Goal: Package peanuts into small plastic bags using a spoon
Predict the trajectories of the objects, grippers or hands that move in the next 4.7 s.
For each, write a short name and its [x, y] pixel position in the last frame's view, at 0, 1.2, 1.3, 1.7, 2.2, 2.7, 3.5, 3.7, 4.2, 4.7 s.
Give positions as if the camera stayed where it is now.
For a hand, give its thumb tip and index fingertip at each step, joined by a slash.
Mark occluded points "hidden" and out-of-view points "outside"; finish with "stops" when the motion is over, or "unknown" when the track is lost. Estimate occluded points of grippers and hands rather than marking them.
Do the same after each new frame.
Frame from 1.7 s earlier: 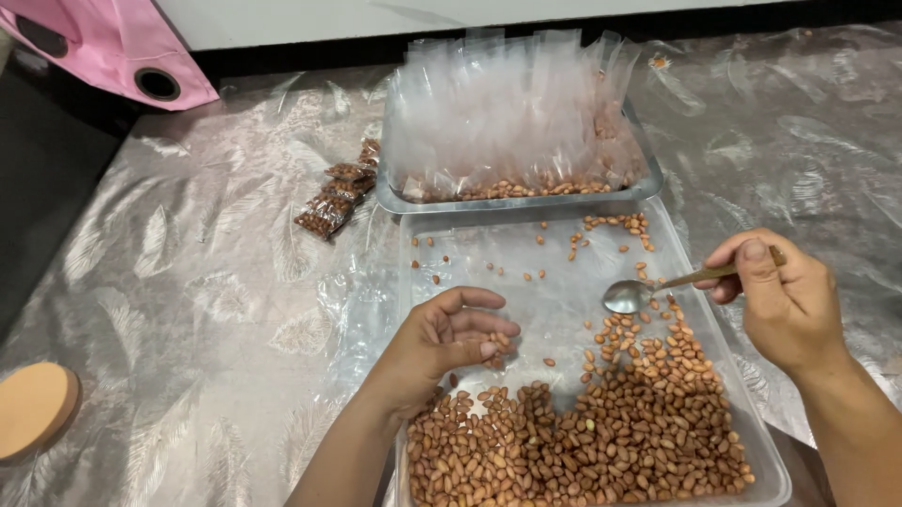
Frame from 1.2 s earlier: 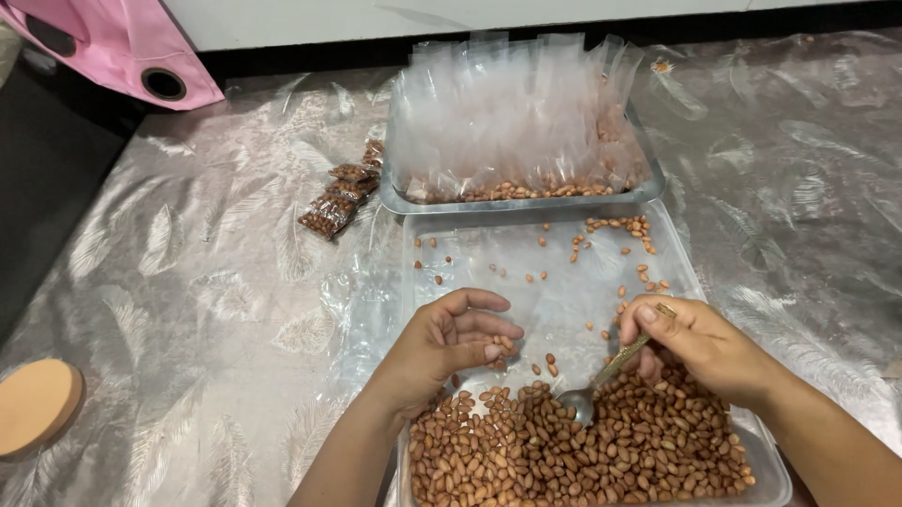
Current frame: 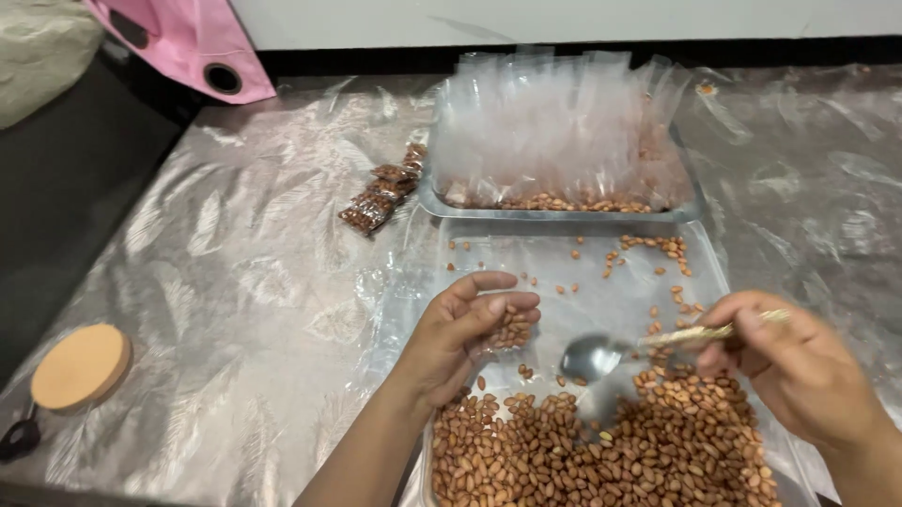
metal spoon with gold handle: [662, 342] [588, 413] [588, 413] [588, 413] [588, 413] [588, 413] [588, 413] [588, 413] [588, 413] [608, 426]
small clear plastic bag: [506, 324] [546, 355] [555, 359] [641, 261] [680, 145] [659, 145] [654, 149] [654, 146] hidden hidden
left hand: [499, 307]/[510, 280] [566, 382]/[573, 331] [555, 365]/[549, 356] [543, 351]/[545, 318] [528, 343]/[537, 333] [534, 346]/[539, 341] [533, 360]/[538, 356] [534, 366]/[541, 360] [411, 317]/[387, 295] [383, 286]/[380, 293]
right hand: [751, 317]/[712, 321] [557, 386]/[548, 377] [568, 377]/[561, 367] [653, 288]/[636, 280] [697, 155]/[700, 150] [674, 161]/[680, 155] [674, 158]/[685, 159] [678, 157]/[678, 163] [690, 302]/[675, 273] [653, 414]/[651, 414]

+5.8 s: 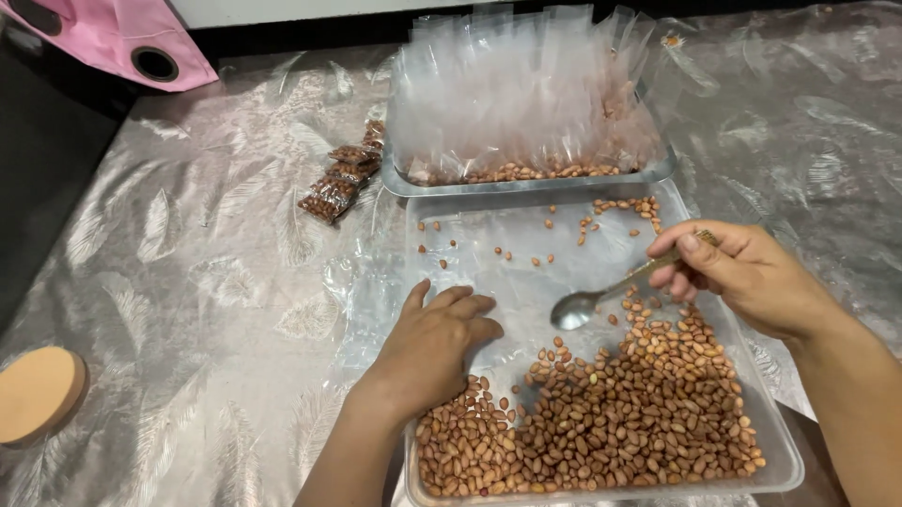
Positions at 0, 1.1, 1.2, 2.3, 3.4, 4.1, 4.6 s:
metal spoon with gold handle: [629, 280] [637, 305] [640, 297] [594, 303] [622, 327] [605, 268] [568, 335]
small clear plastic bag: [486, 331] [508, 349] [511, 349] [508, 339] [504, 352] [502, 343] [503, 304]
left hand: [457, 356]/[495, 338] [511, 344]/[513, 315] [510, 348]/[516, 321] [516, 361]/[535, 303] [512, 344]/[524, 315] [508, 327]/[520, 305] [502, 305]/[506, 298]
right hand: [688, 242]/[654, 251] [700, 237]/[672, 262] [715, 227]/[682, 250] [673, 301]/[643, 297] [677, 253]/[654, 281] [694, 281]/[663, 267] [620, 332]/[590, 327]

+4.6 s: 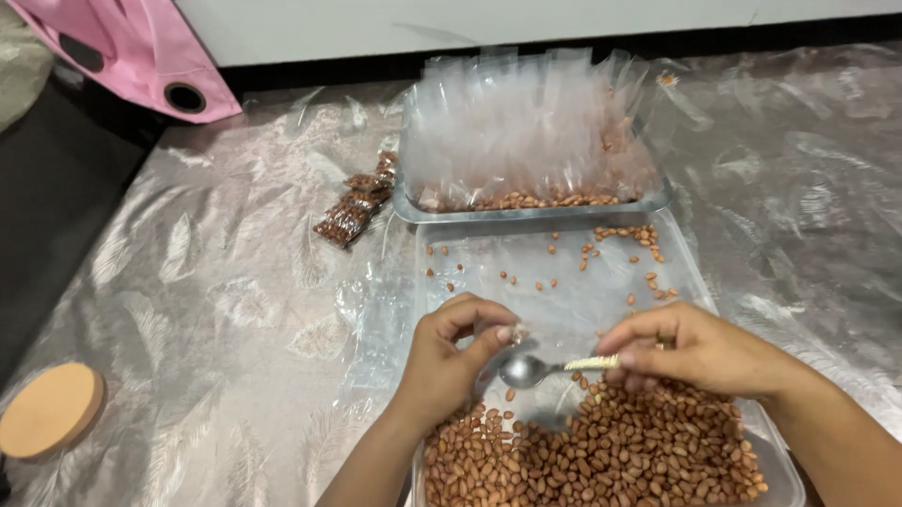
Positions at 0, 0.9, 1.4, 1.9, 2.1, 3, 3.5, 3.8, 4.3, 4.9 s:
metal spoon with gold handle: [575, 366] [573, 401] [573, 401] [573, 401] [573, 401] [567, 395] [586, 390] [635, 318] [625, 384] [630, 361]
small clear plastic bag: [513, 335] [714, 180] [641, 137] [620, 141] [623, 137] hidden hidden hidden hidden hidden
small clear plastic bag: hidden hidden hidden hidden hidden [374, 316] [386, 309] [481, 408] [484, 417] [487, 421]
left hand: [511, 336]/[515, 328] [517, 347]/[519, 327] [516, 357]/[523, 355] [512, 360]/[518, 356] [497, 346]/[506, 343] [377, 335]/[361, 310] [381, 287]/[363, 239] [458, 384]/[517, 322] [443, 414]/[503, 413] [460, 427]/[499, 414]
right hand: [626, 364]/[597, 358] [741, 176]/[735, 169] [650, 144]/[652, 137] [629, 152]/[636, 143] [631, 151]/[640, 147] [610, 409]/[602, 400] [615, 380]/[624, 389] [676, 285]/[657, 287] [634, 327]/[628, 363] [659, 293]/[651, 321]

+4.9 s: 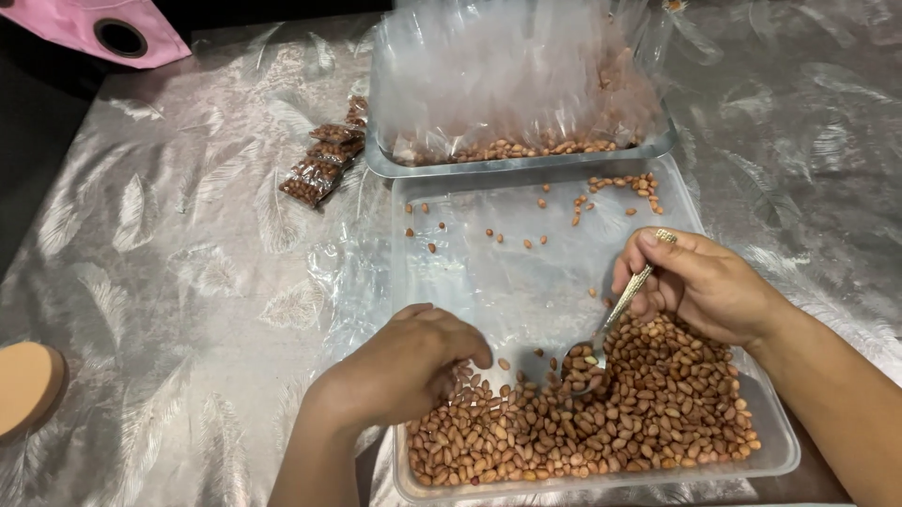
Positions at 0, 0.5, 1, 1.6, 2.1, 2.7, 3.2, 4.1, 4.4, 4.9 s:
metal spoon with gold handle: [617, 310] [604, 285] [610, 319] [640, 279] [625, 281] [629, 279] [604, 283] [602, 332] [655, 254] [639, 258]
small clear plastic bag: [468, 377] [488, 361] [471, 359] [530, 350] [523, 345] [520, 340] [495, 359] [497, 339] stops
left hand: [440, 385]/[480, 370] [477, 361]/[517, 341] [484, 325]/[494, 285] [520, 362]/[511, 317] [514, 349]/[505, 316] [514, 349]/[505, 315] [508, 330]/[519, 310] [493, 305]/[509, 288] [497, 312]/[513, 291] [500, 319]/[515, 293]
right hand: [650, 238]/[641, 267] [656, 228]/[632, 251] [638, 253]/[628, 282] [702, 209]/[689, 236] [692, 217]/[674, 247] [693, 218]/[678, 245] [678, 249]/[656, 272] [632, 271]/[609, 297] [736, 194]/[715, 214] [723, 208]/[700, 227]

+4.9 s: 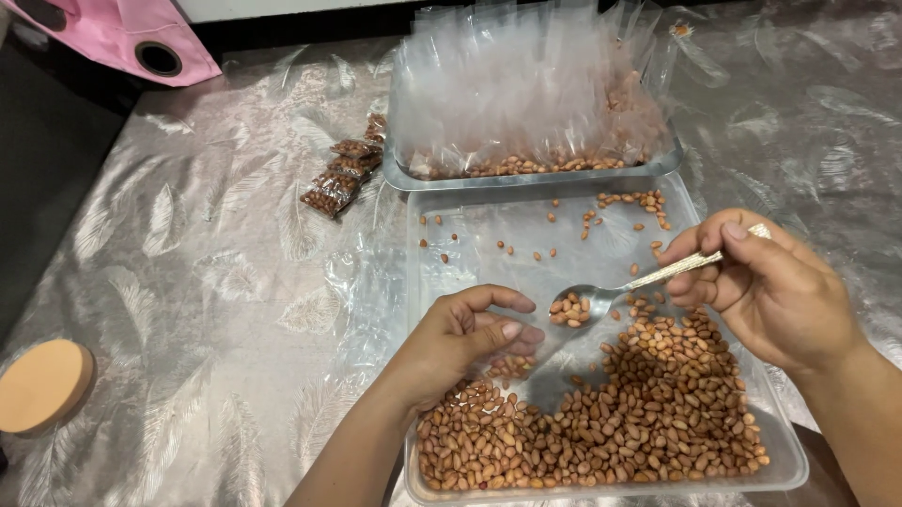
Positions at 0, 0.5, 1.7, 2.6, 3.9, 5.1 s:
metal spoon with gold handle: [651, 277] [635, 275] [524, 401] [524, 401] [577, 399] [635, 342]
small clear plastic bag: [510, 355] [514, 334] [554, 353] [551, 150] hidden hidden
small clear plastic bag: hidden hidden hidden hidden [367, 290] [464, 323]
left hand: [514, 333]/[529, 308] [506, 317]/[519, 290] [526, 355]/[534, 350] [480, 319]/[479, 304] [371, 309]/[356, 280] [441, 329]/[503, 310]
right hand: [737, 230]/[713, 248] [730, 283]/[708, 285] [548, 380]/[525, 308] [553, 162]/[551, 152] [627, 380]/[618, 364] [678, 272]/[646, 287]

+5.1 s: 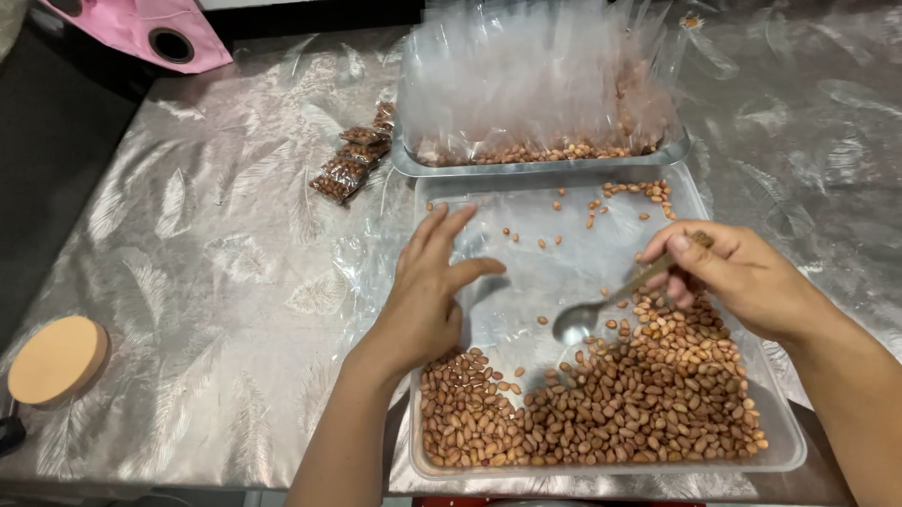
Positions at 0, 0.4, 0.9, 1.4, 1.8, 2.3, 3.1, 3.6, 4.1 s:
metal spoon with gold handle: [629, 289] [620, 304] [608, 348] [641, 295] [655, 271] [642, 260] [618, 272] [604, 358] [535, 369]
small clear plastic bag: [465, 289] [487, 321] [493, 322] [505, 322] [523, 336] [523, 332] [505, 304] [495, 294] [521, 309]
left hand: [442, 294]/[503, 276] [467, 327]/[493, 326] [486, 323]/[494, 326] [508, 311]/[525, 291] [523, 331]/[530, 309] [527, 338]/[539, 288] [492, 279]/[495, 264] [495, 281]/[499, 274] [516, 313]/[522, 309]
right hand: [676, 242]/[645, 258] [660, 256]/[639, 278] [639, 290]/[622, 316] [685, 233]/[664, 258] [721, 211]/[691, 230] [709, 219]/[679, 237] [673, 233]/[642, 249] [648, 344]/[643, 348] [519, 330]/[507, 301]

